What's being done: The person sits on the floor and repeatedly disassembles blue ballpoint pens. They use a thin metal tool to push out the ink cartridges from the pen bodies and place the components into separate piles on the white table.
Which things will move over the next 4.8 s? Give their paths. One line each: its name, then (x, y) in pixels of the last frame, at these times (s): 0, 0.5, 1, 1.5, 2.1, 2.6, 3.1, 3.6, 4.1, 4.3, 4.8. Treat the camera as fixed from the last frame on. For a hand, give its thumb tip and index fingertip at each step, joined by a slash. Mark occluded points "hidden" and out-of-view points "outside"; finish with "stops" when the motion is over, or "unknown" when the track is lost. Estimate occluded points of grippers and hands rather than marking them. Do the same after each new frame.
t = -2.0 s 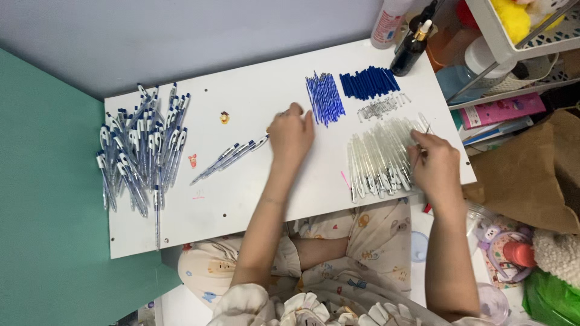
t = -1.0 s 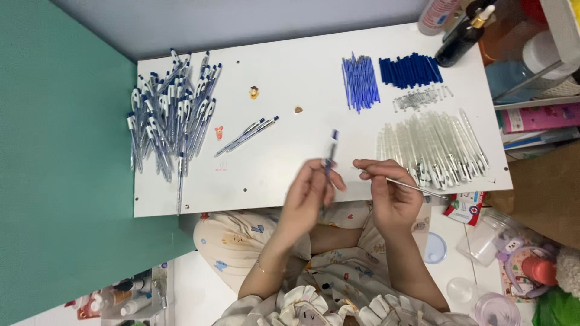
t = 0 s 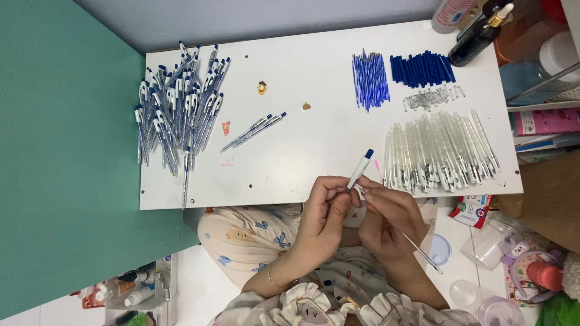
thin metal tool: (403, 234) (424, 229) (402, 231) (392, 244) (416, 177) (402, 155) (445, 58) (434, 110) (418, 189) (485, 191) (420, 183)
clear pen with white clip: (355, 178) (345, 179) (346, 181) (345, 181) (359, 192) (342, 177) (326, 201) (332, 196) (393, 168) (476, 148) (412, 159)
dark blue pen plunger: hidden hidden hidden hidden (380, 172) (363, 154) (436, 55) hidden hidden hidden hidden
blue ink cartridge: hidden hidden hidden hidden hidden hidden hidden hidden hidden (369, 182) (373, 170)
left hand: (346, 193)/(353, 183) (340, 197)/(344, 191) (343, 200)/(347, 194) (341, 201)/(343, 194) (346, 205)/(353, 197) (331, 186)/(344, 185) (328, 199)/(337, 166) (310, 170)/(309, 170) (352, 183)/(360, 179) (350, 191)/(358, 186) (356, 181)/(363, 175)
right hand: (369, 199)/(366, 197) (376, 202)/(370, 195) (368, 207)/(362, 203) (364, 210)/(355, 204) (389, 162)/(379, 158) (367, 139)/(359, 142) (431, 46)/(456, 60) (445, 37)/(445, 29) (385, 166)/(378, 159) (463, 142)/(447, 145) (385, 160)/(386, 158)

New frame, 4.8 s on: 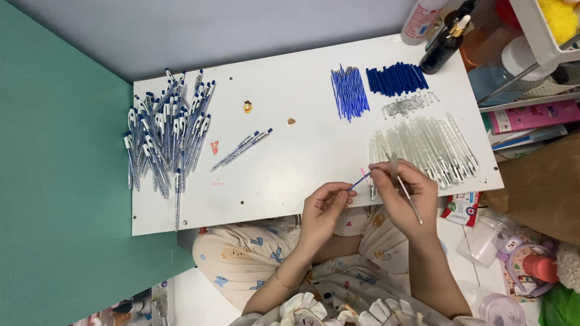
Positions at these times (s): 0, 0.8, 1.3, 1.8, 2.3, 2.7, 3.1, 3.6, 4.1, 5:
thin metal tool: (405, 190) (436, 174) (451, 167) (449, 167) (391, 198) (386, 205) (394, 217) (401, 220) (388, 205) (399, 191)
clear pen with white clip: (394, 168) (428, 89) (462, 135) (462, 141) stops
clear pen with white clip: (247, 147) (247, 147) (247, 147) (257, 150) (319, 187) (328, 200) (334, 202) (341, 206) (344, 208) (349, 204)
blue ink cartridge: (360, 180) (329, 82) (335, 89) hidden hidden hidden hidden hidden hidden hidden
left hand: (345, 192)/(351, 186) (330, 103)/(329, 97) (331, 105)/(332, 94) (255, 152)/(260, 139) (313, 177)/(328, 166) (322, 192)/(340, 178) (327, 193)/(347, 185) (334, 196)/(354, 191) (335, 199)/(353, 189) (343, 202)/(354, 195)
right hand: (369, 171)/(371, 169) (429, 95)/(429, 91) (442, 155)/(441, 141) (444, 154)/(442, 137) (353, 191)/(349, 185) (352, 202)/(353, 200) (356, 209)/(356, 208) (363, 210)/(364, 211) (374, 207)/(368, 209) (374, 199)/(374, 199)

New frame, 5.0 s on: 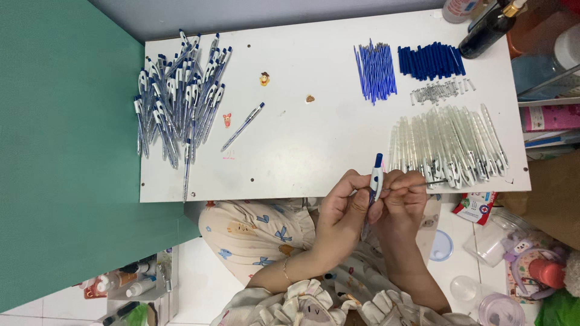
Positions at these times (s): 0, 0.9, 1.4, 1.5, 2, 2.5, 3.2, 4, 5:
thin metal tool: (426, 184) (438, 88) (442, 57) (445, 55) (418, 199) (562, 207) (532, 135) (511, 85) (502, 96)
clear pen with white clip: (372, 193) (358, 197) (331, 211) (337, 208) (375, 174) (540, 175) (461, 162) (506, 74) (497, 89)
dark blue pen plunger: hidden (454, 86) (444, 53) (444, 52) hidden hidden hidden hidden hidden
blue ink cartridge: hidden hidden hidden hidden hidden (383, 181) (391, 172) (356, 53) (361, 58)
left hand: (365, 191)/(377, 184) (358, 199)/(373, 189) (322, 183)/(328, 184) (319, 181)/(323, 183) (342, 175)/(347, 173) (365, 192)/(377, 191) (378, 191)/(386, 191) (354, 74)/(354, 73) (361, 74)/(364, 61)
right hand: (398, 190)/(396, 190) (455, 63)/(457, 59) (444, 38)/(455, 43) (445, 37)/(454, 40) (383, 193)/(384, 155) outside/(559, 159) (423, 142)/(422, 140) (494, 78)/(492, 76) (494, 94)/(496, 77)

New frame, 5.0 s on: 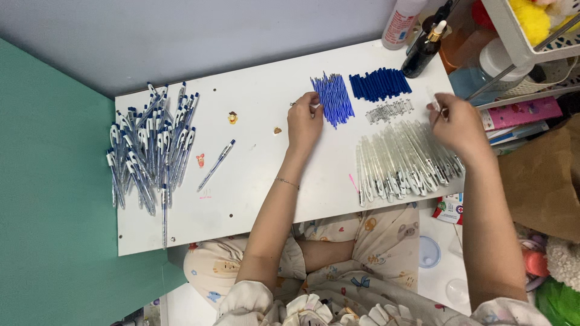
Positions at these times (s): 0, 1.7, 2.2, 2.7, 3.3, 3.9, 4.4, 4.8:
thin metal tool: (442, 112) hidden (466, 198) (468, 207) (456, 226) (374, 234) (380, 235) (423, 222)
clear pen with white clip: (217, 166) (217, 166) (217, 166) (209, 111) (286, 186) (318, 208) (324, 212) (325, 215)
bunch of blue pens: hidden (162, 151) (252, 177) (267, 175) stops
left hand: (319, 107)/(320, 95) (176, 151)/(173, 152) (254, 190)/(244, 179) (213, 116)/(206, 105) (289, 204)/(293, 183) (319, 222)/(330, 211) (322, 228)/(332, 218) (320, 227)/(332, 217)

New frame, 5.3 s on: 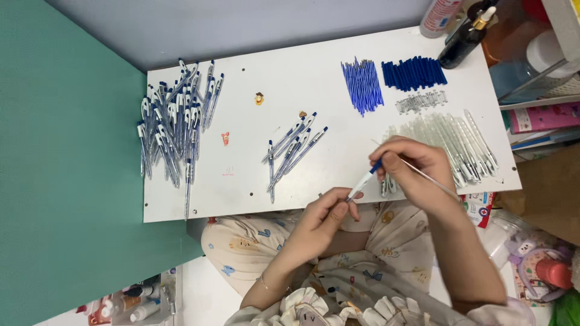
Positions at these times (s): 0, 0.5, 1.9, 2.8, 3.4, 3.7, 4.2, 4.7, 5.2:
thin metal tool: (421, 174) (406, 163) (444, 51) (523, 203) (454, 120) (464, 131) (481, 148) (498, 166) (445, 162)
clear pen with white clip: (357, 189) (342, 183) (315, 199) (500, 147) (443, 109) (457, 105) (479, 99) (485, 140) (484, 138)
dark blue pen plunger: (376, 166) (357, 159) (430, 61) hidden hidden hidden hidden hidden hidden
blue ink cartridge: hidden hidden hidden (364, 179) (365, 169) (345, 141) (345, 86) (350, 80) hidden
left hand: (347, 203)/(360, 199) (333, 197)/(350, 194) (302, 186)/(303, 182) (345, 192)/(357, 193) (346, 189)/(352, 181) (343, 166)/(347, 161) (343, 99)/(341, 106) (353, 92)/(345, 97) (309, 148)/(304, 136)
right hand: (380, 155)/(371, 159) (362, 147)/(352, 156) (431, 43)/(437, 54) (543, 144)/(522, 123) (420, 103)/(425, 112) (436, 95)/(441, 98) (475, 107)/(475, 113) (482, 153)/(489, 140) (447, 149)/(453, 137)

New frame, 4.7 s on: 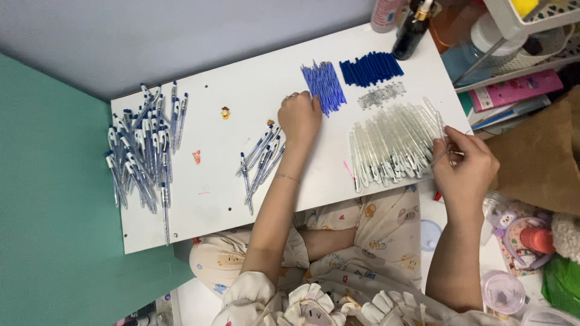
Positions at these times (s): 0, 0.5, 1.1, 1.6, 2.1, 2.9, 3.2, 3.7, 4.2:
thin metal tool: (456, 152) (410, 154) (452, 182) (378, 202) (363, 212) (382, 219) (395, 194) (369, 110) (354, 64)
clear pen with white clip: hidden hidden (278, 163) (302, 177) (316, 189) (331, 203) (335, 204) (325, 207) (308, 215)
dark blue pen plunger: hidden hidden hidden hidden hidden (349, 181) (352, 178) (352, 162) (358, 66)
left hand: (315, 97)/(309, 103) (277, 159)/(271, 148) (285, 164)/(283, 160) (304, 190)/(307, 172) (315, 207)/(320, 187) (324, 217)/(333, 204) (326, 221)/(336, 209) (319, 223)/(328, 208) (305, 227)/(310, 193)
right hand: (440, 142)/(445, 129) (409, 142)/(414, 129) (422, 153)/(419, 135) (336, 192)/(339, 189) (315, 194)/(319, 192) (349, 180)/(335, 180) (357, 167)/(350, 168) (360, 145)/(363, 153) (348, 63)/(357, 68)

